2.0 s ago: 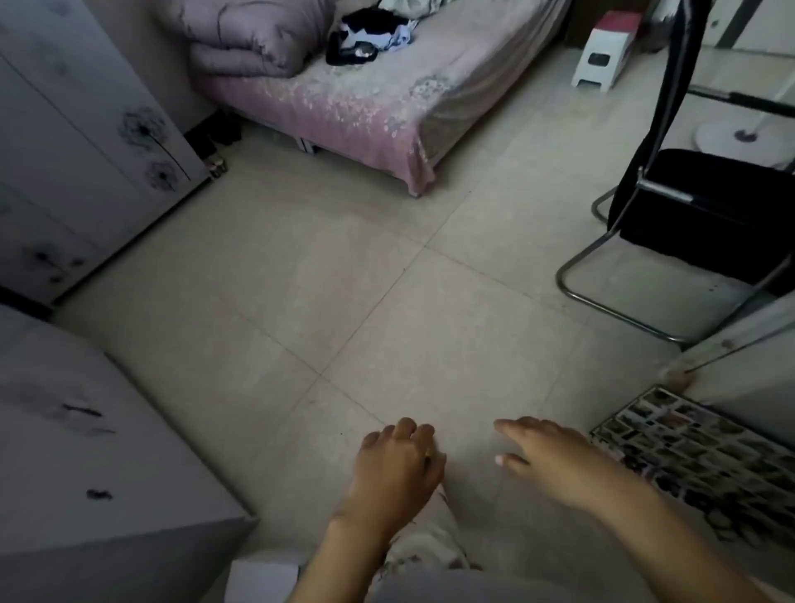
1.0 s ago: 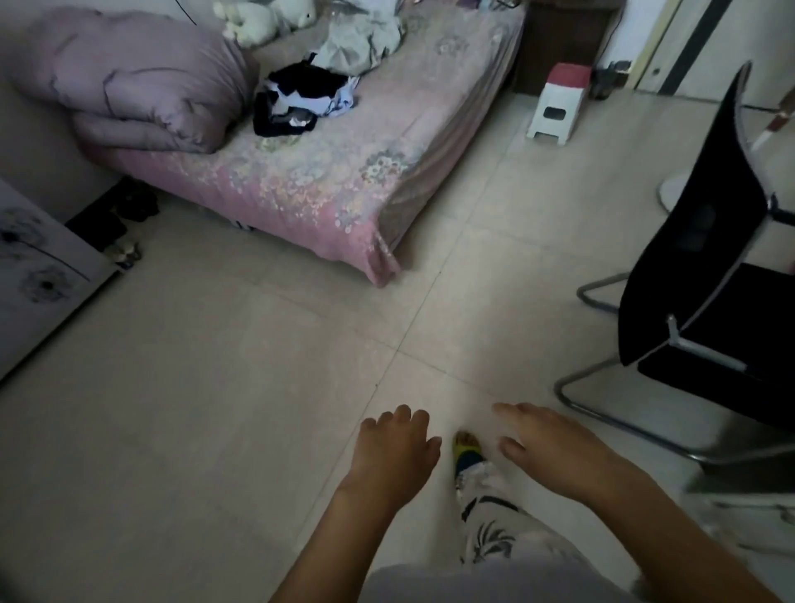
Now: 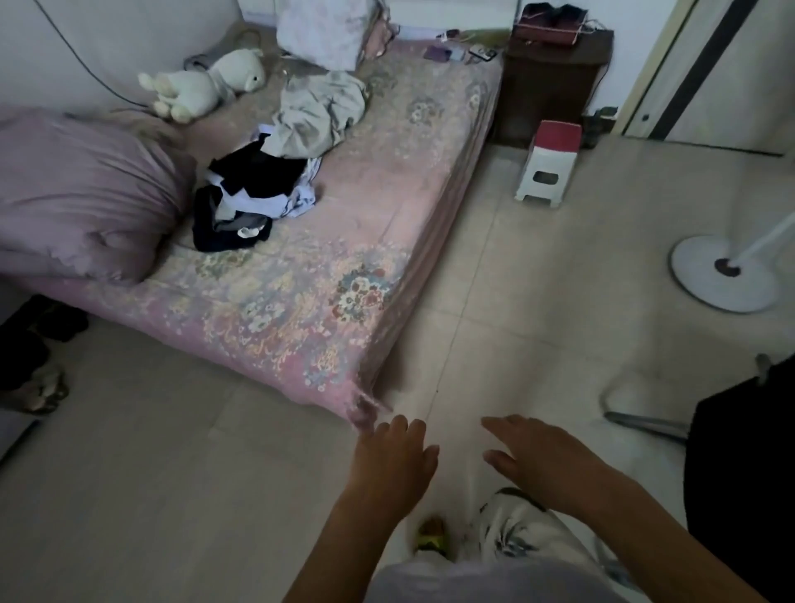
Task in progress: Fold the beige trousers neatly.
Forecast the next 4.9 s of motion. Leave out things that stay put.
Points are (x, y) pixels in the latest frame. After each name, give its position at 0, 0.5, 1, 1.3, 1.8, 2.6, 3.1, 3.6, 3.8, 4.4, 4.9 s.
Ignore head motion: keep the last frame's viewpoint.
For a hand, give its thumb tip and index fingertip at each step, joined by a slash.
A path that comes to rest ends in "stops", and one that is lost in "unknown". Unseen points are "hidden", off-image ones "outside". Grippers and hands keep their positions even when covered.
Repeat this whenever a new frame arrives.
beige trousers: (317, 114) (317, 114) (317, 114) (317, 114) (317, 114) (317, 114) (317, 114) (317, 114) (320, 118) (335, 100) (348, 111)
left hand: (440, 435)/(426, 419) (497, 261)/(483, 258) (511, 137)/(492, 159) (490, 109)/(480, 125) (492, 59)/(482, 67) (446, 40)/(441, 50) (391, 47)/(382, 54) (385, 132)/(375, 140) (384, 136)/(371, 138) (382, 106)/(370, 102) (401, 119)/(401, 119)
right hand: (477, 442)/(471, 405) (519, 257)/(510, 241) (523, 143)/(516, 140) (511, 96)/(505, 94) (522, 44)/(514, 46) (453, 17)/(447, 26) (405, 25)/(397, 32) (381, 107)/(361, 105) (366, 104)/(361, 106) (385, 99)/(385, 102) (402, 102)/(396, 104)

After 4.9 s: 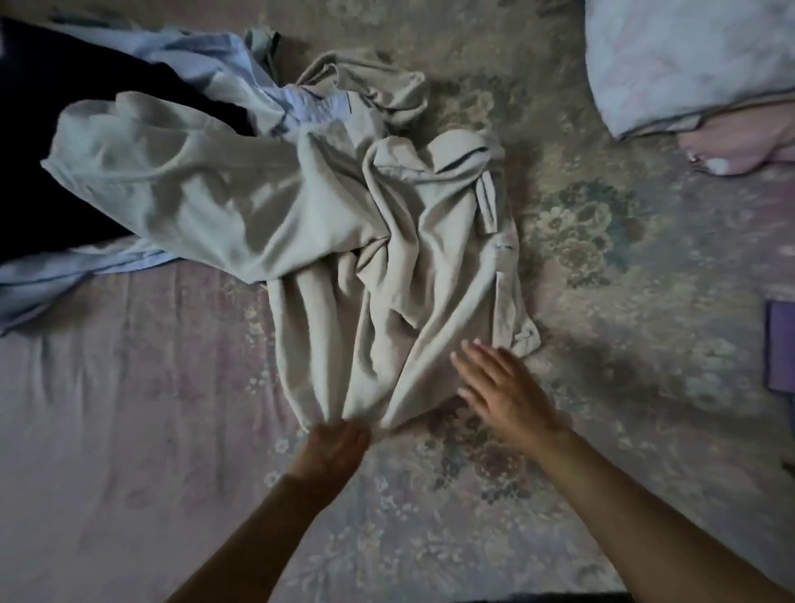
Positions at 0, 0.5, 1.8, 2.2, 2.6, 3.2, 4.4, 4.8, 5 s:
beige trousers: (348, 242) (364, 256) hidden hidden hidden hidden hidden hidden hidden
left hand: (365, 430)/(370, 424) (446, 400)/(445, 365) unknown
right hand: (458, 387)/(453, 362) (518, 345)/(496, 327) unknown

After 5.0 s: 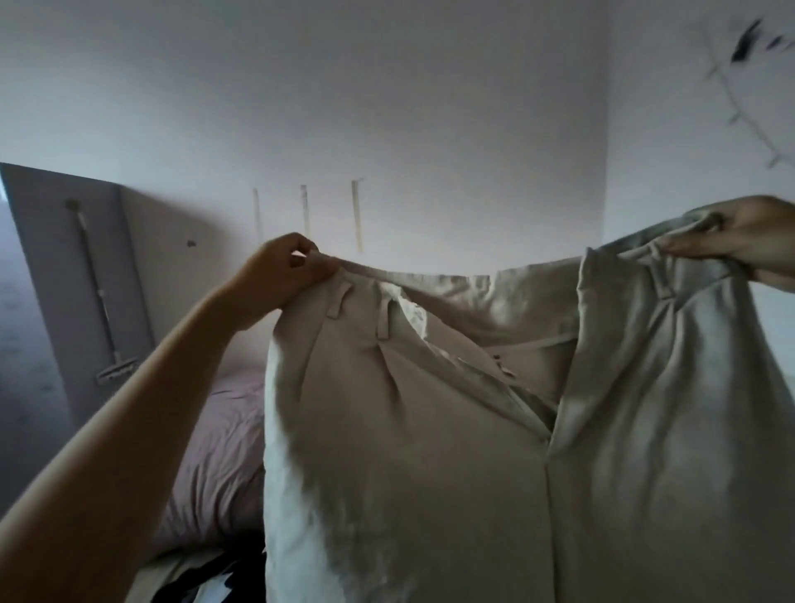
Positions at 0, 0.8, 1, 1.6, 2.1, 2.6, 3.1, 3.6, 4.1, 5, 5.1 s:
beige trousers: (534, 448) outside (497, 599) outside outside outside outside outside outside outside outside
left hand: (334, 256)/(319, 260) (411, 563)/(414, 557) (423, 519)/(423, 515) outside outside outside stops
right hand: (660, 245)/(651, 245) (565, 567)/(572, 570) (550, 528)/(558, 533) outside outside outside outside outside outside (492, 579)/(503, 584) (501, 581)/(506, 580)

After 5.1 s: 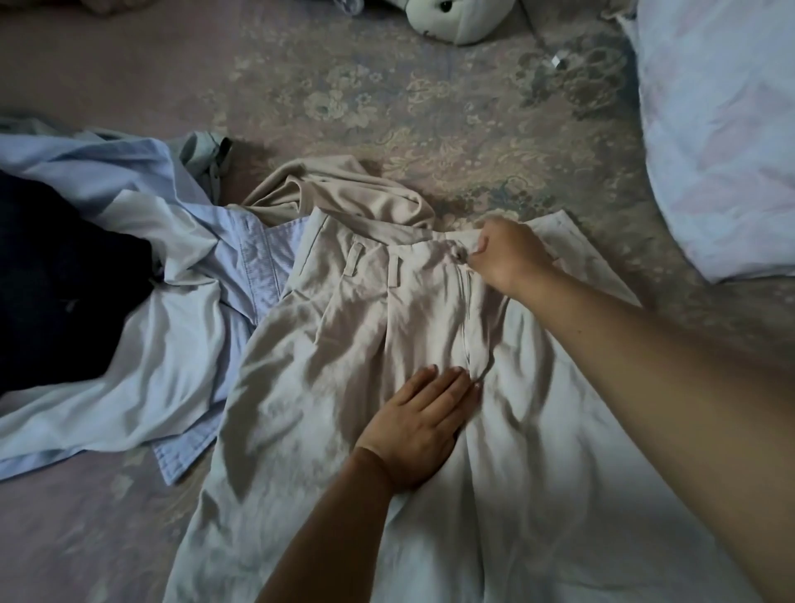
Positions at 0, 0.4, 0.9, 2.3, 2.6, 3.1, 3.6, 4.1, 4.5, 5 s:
beige trousers: (470, 429) (462, 412) (461, 434) (460, 450) (460, 448) (460, 447) (459, 447) (462, 420) (460, 414) (471, 376)
left hand: (457, 414)/(473, 381) (456, 256)/(444, 228) (513, 310)/(514, 316) (497, 296)/(487, 324) (523, 323)/(512, 348) (507, 330)/(495, 353) (506, 309)/(497, 324) (379, 301)/(398, 281) (403, 308)/(427, 285) (264, 112)/(279, 110)
right hand: (470, 249)/(481, 247) (511, 289)/(518, 252) (539, 319)/(541, 323) (540, 339)/(532, 360) (525, 346)/(532, 350) (530, 350)/(514, 354) (523, 340)/(512, 343) (606, 295)/(590, 245) (516, 279)/(501, 233) (601, 144)/(623, 106)

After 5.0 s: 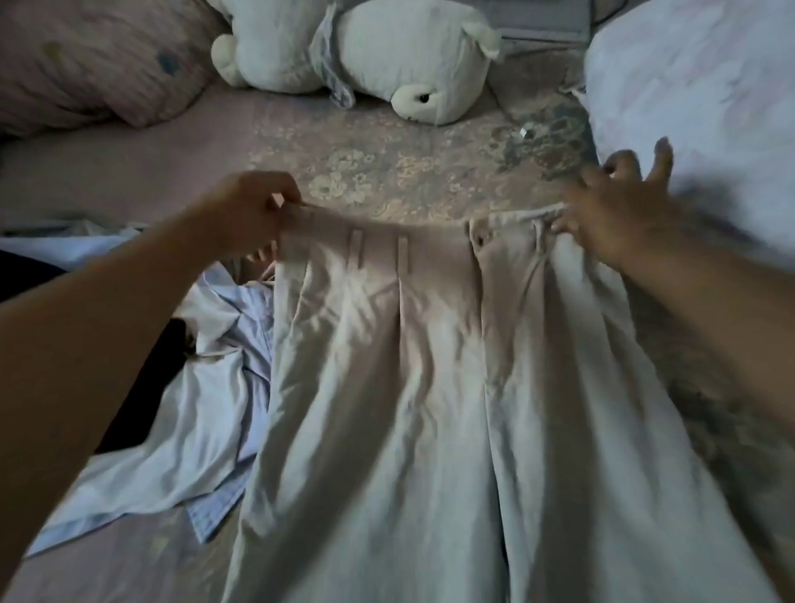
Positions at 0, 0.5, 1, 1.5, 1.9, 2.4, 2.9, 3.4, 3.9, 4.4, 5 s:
beige trousers: (478, 416) (470, 457) (470, 457) (470, 457) outside outside outside outside outside outside outside
left hand: (279, 214)/(291, 212) (385, 427)/(364, 398) outside outside outside outside unknown
right hand: (560, 212)/(574, 180) (515, 393)/(521, 346) outside outside outside outside unknown

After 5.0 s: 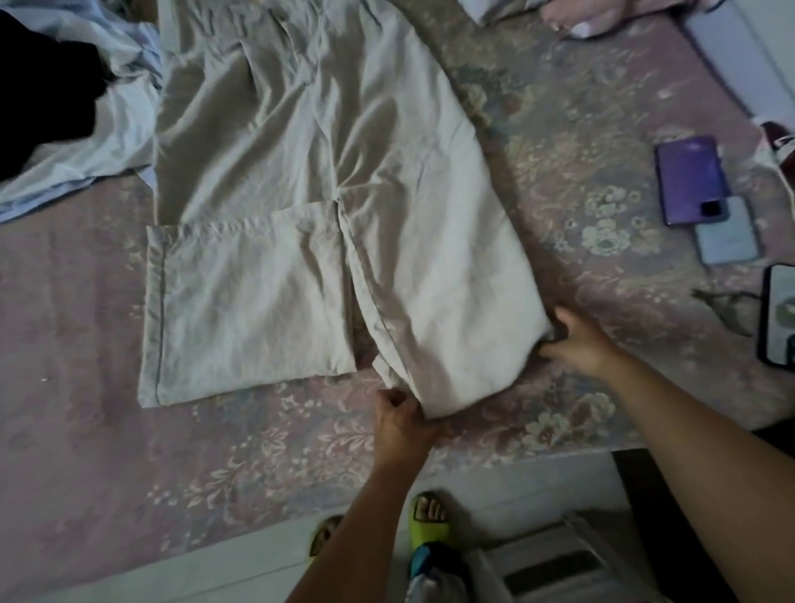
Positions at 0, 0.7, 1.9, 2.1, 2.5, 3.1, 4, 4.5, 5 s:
beige trousers: (339, 205) (351, 225) (352, 219) (353, 218) (357, 231) (359, 237) (328, 240) (337, 232) (343, 229)
left hand: (453, 424)/(424, 408) (460, 453)/(465, 459) (511, 491)/(508, 467) (497, 490)/(483, 480) (480, 543)/(491, 552) (551, 562)/(547, 541) (372, 265)/(374, 273) (476, 344)/(457, 287) (464, 344)/(454, 309)
right hand: (530, 354)/(537, 315) (565, 374)/(562, 372) (661, 414)/(627, 384) (669, 420)/(646, 377) (700, 412)/(696, 395) (732, 439)/(693, 416) (523, 197)/(530, 203) (545, 234)/(559, 246) (555, 244)/(556, 256)

